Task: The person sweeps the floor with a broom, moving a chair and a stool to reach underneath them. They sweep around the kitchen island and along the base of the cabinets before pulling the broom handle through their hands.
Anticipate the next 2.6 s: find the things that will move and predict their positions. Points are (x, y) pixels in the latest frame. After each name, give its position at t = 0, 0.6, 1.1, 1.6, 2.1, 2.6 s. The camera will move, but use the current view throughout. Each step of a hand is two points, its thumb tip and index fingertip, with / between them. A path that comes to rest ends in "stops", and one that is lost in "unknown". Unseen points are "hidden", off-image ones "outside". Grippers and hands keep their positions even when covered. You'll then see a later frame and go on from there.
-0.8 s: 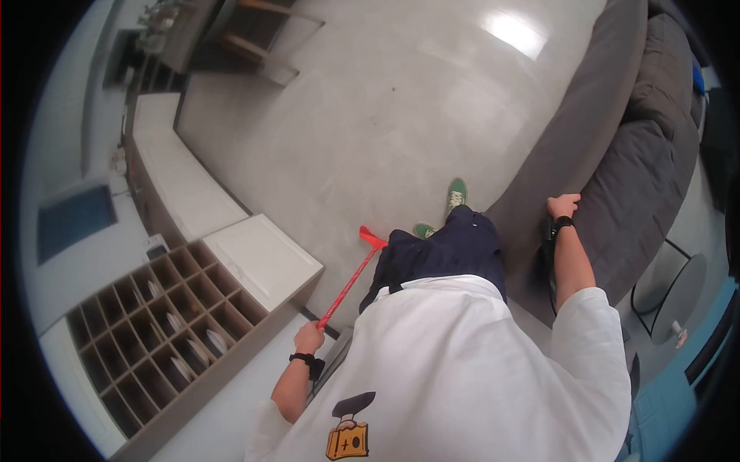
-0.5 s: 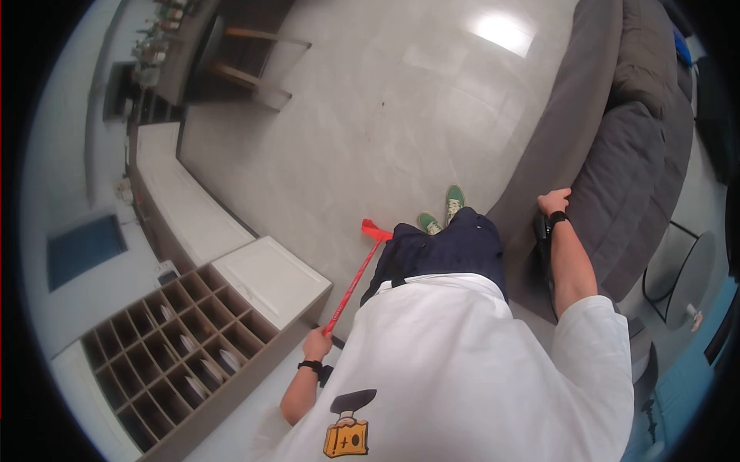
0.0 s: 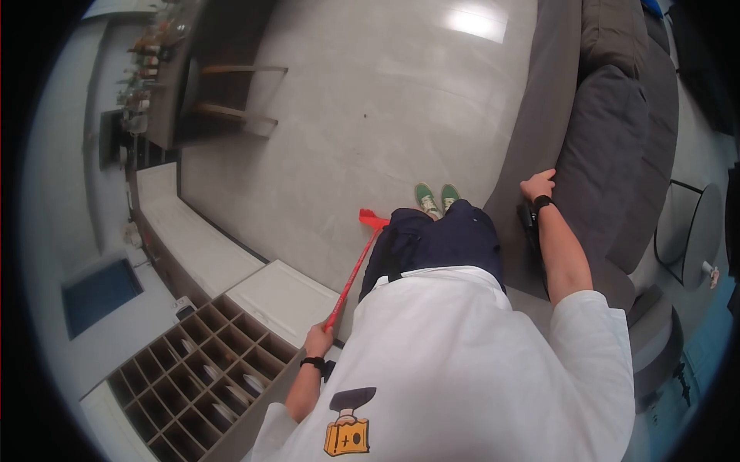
red broom: (357, 269) (352, 216) (353, 200) (362, 169) (380, 115) (375, 203)
left hand: (332, 328)/(329, 322) (320, 275)/(316, 269) (309, 256)/(306, 250) (319, 232)/(315, 225) (338, 172)/(334, 166) (342, 297)/(340, 290)

